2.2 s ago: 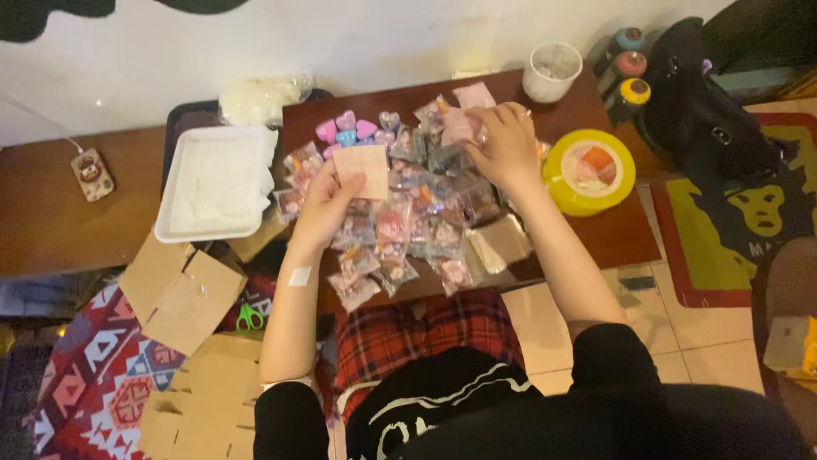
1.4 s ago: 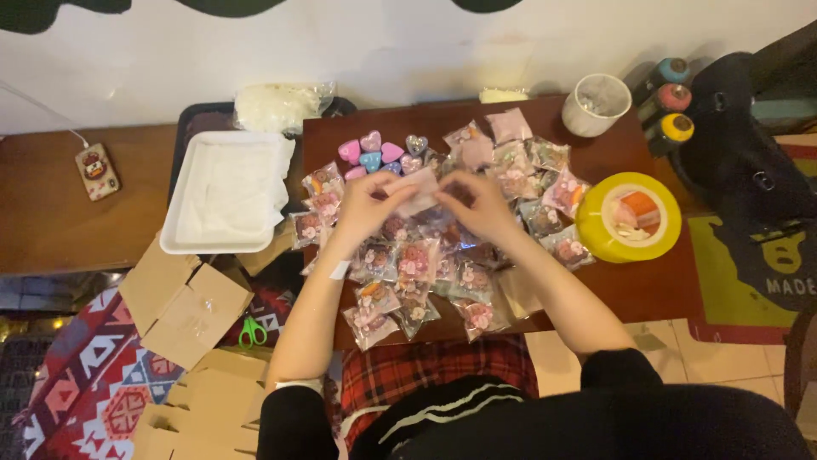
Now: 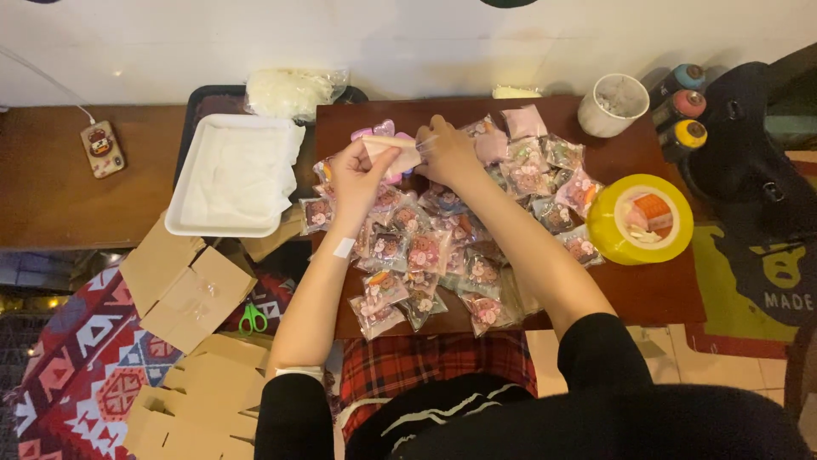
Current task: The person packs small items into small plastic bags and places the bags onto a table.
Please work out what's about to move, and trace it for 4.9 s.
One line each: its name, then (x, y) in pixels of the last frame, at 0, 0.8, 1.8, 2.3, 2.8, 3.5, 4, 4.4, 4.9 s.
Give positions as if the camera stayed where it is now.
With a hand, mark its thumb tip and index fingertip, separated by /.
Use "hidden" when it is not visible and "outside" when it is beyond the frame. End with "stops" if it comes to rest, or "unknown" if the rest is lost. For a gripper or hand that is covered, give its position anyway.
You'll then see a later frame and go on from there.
small pink plastic bag: (391, 152) (427, 177) (439, 184) (440, 194) (450, 200) (453, 204) (459, 211) stops
left hand: (393, 153)/(391, 144) (428, 177)/(425, 165) (446, 202)/(445, 177) (451, 207)/(453, 181) (450, 202)/(455, 188) (450, 196)/(446, 189) (446, 198)/(442, 196) (446, 199)/(447, 194) (437, 193)/(448, 193)
right hand: (421, 166)/(422, 142) (474, 199)/(502, 178) (482, 193)/(484, 179) (485, 198)/(497, 188) (481, 206)/(486, 193) (472, 205)/(475, 196) (480, 199)/(478, 179) (486, 202)/(482, 193) (502, 194)/(495, 200)

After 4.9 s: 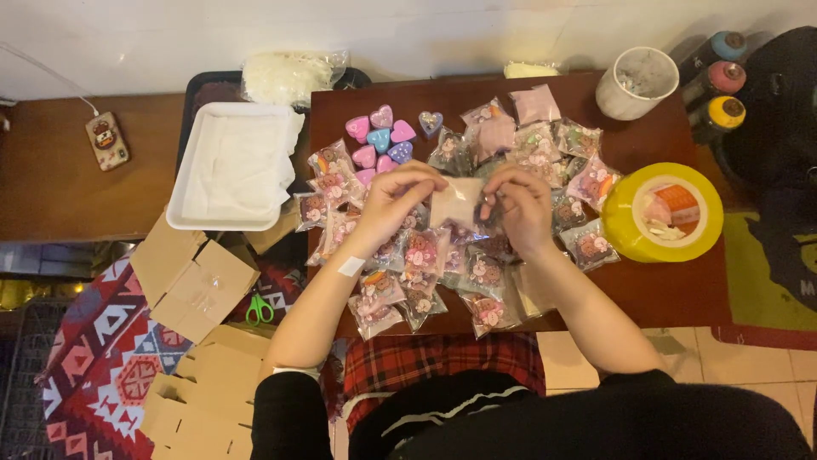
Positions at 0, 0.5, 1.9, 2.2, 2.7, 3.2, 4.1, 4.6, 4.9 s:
small pink plastic bag: (456, 203) (453, 196) (536, 166) stops
small pink plastic bag: hidden hidden (550, 286) (550, 286) (550, 280) (558, 281) (511, 270) (377, 130) (361, 126)
left hand: (430, 186)/(442, 185) (430, 195)/(442, 183) (434, 184)/(436, 166) (438, 185)/(436, 164) (510, 257)/(513, 238) (543, 256)/(551, 247) (476, 240)/(474, 240) (379, 144)/(361, 129) (366, 131)/(351, 132)
right hand: (502, 185)/(494, 192) (478, 187)/(474, 168) (555, 176)/(560, 161) (558, 277)/(574, 255) (564, 265)/(568, 251) (591, 269)/(577, 258) (538, 270)/(553, 254) (534, 229)/(538, 222) (422, 183)/(418, 167)

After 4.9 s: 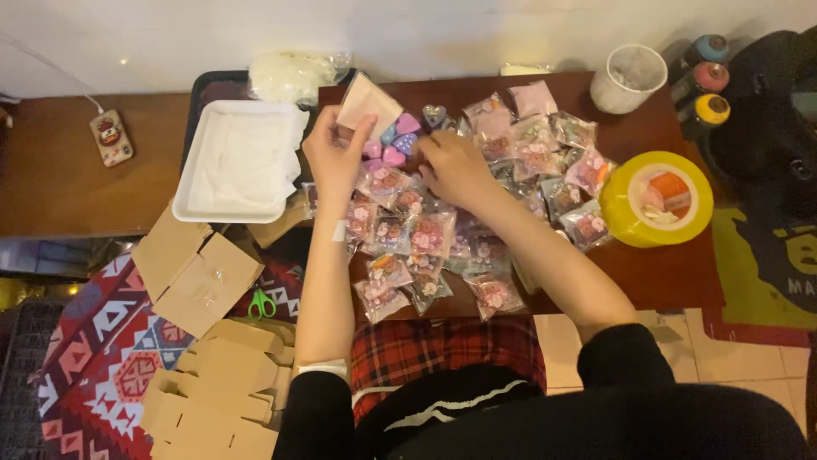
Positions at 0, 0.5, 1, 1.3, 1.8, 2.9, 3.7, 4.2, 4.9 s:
small pink plastic bag: (368, 107) (364, 108) (376, 112) (402, 128) (415, 151) (429, 164) (397, 136) (395, 140) (403, 128)
dark blue heart-shaped box: (406, 143) (401, 146) (441, 139) (441, 161) (450, 163) hidden (433, 165) (427, 167) (433, 163)
left hand: (371, 116)/(356, 117) (369, 116)/(357, 116) (380, 125)/(369, 118) (404, 144)/(394, 134) (423, 165)/(418, 147) (432, 181)/(435, 168) (407, 152)/(411, 147) (403, 149)/(407, 138) (401, 149)/(415, 154)
right hand: (423, 168)/(419, 152) (409, 160)/(401, 133) (453, 145)/(444, 129) (461, 149)/(445, 154) (466, 161)/(453, 150) (454, 168)/(474, 179) (438, 179)/(440, 159) (431, 184)/(434, 154) (434, 182)/(443, 153)

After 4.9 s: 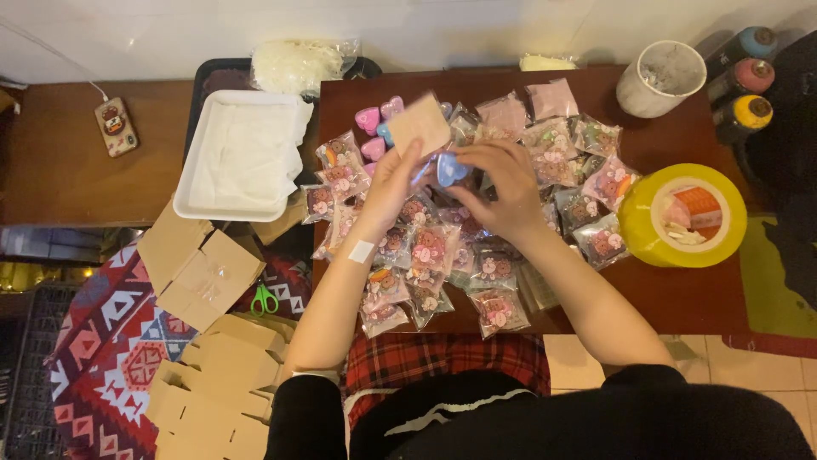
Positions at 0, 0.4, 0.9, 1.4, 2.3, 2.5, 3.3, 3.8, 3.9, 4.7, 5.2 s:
small pink plastic bag: (419, 126) (401, 122) (435, 134) (435, 139) (419, 136) (420, 142) (428, 158) (440, 161) (435, 161) (452, 170) (456, 175)
dark blue heart-shaped box: (451, 169) (471, 159) (458, 175) (451, 187) (451, 173) (450, 171) hidden hidden hidden (455, 165) hidden
left hand: (416, 147)/(432, 152) (425, 149)/(436, 147) (434, 161)/(444, 169) (425, 152)/(421, 161) (418, 146)/(426, 139) (427, 153)/(428, 142) (451, 180)/(447, 151) (443, 169)/(444, 155) (436, 161)/(435, 146) (456, 191)/(452, 155) (451, 177)/(451, 149)
right hand: (451, 188)/(462, 159) (468, 182)/(485, 145) (461, 195)/(468, 163) (456, 205)/(461, 175) (451, 187)/(458, 158) (452, 187)/(460, 160) (458, 182)/(466, 158) (470, 170)/(487, 143) (462, 184)/(483, 136) (472, 172)/(478, 152) (476, 162)/(488, 134)

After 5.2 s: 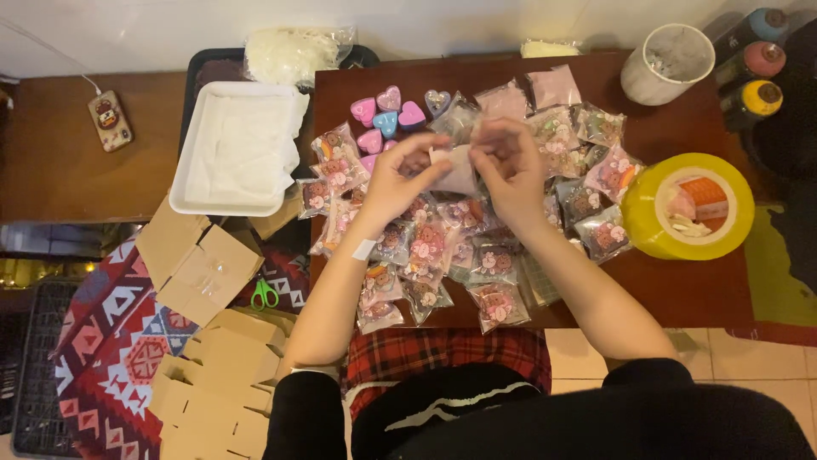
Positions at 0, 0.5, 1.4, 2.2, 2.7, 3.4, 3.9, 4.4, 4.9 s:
small pink plastic bag: (453, 169) (458, 167) (457, 170) (458, 169) (459, 165) (462, 164) (449, 175) (495, 173) (495, 173)
left hand: (448, 171)/(448, 142) (437, 159)/(439, 150) (432, 153)/(438, 146) (437, 160)/(439, 150) (435, 166)/(427, 115) (437, 167)/(431, 134) (383, 146)/(371, 126) (400, 160)/(392, 141) (441, 168)/(438, 149)
right hand: (474, 154)/(486, 126) (485, 150)/(500, 126) (485, 155)/(479, 149) (493, 152)/(486, 156) (484, 153)/(495, 132) (481, 161)/(490, 143) (463, 191)/(461, 180) (525, 220)/(535, 204) (584, 276)/(606, 249)

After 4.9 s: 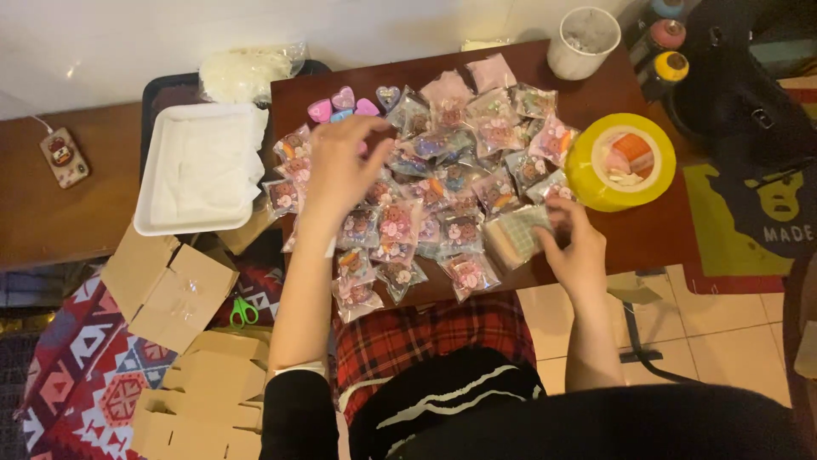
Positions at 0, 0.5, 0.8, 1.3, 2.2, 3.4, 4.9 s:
green checked plastic bag: (523, 231) (520, 228) (506, 221) (316, 95) (296, 111) (326, 114) (342, 137)
pink heart-shaped box: (354, 145) (354, 145) (354, 145) (354, 145) (351, 148) (365, 117) (341, 134)
left hand: (391, 144)/(385, 127) (503, 227)/(515, 201) (485, 220)/(487, 208) (328, 122)/(322, 113) (304, 123)/(278, 115) (341, 141)/(293, 120) (351, 145)/(324, 131)
right hand: (534, 233)/(549, 205) (537, 219)/(553, 196) (519, 231)/(513, 209) (503, 229)/(500, 209) (362, 149)/(343, 136) (380, 120)/(375, 89) (367, 126)/(370, 111)

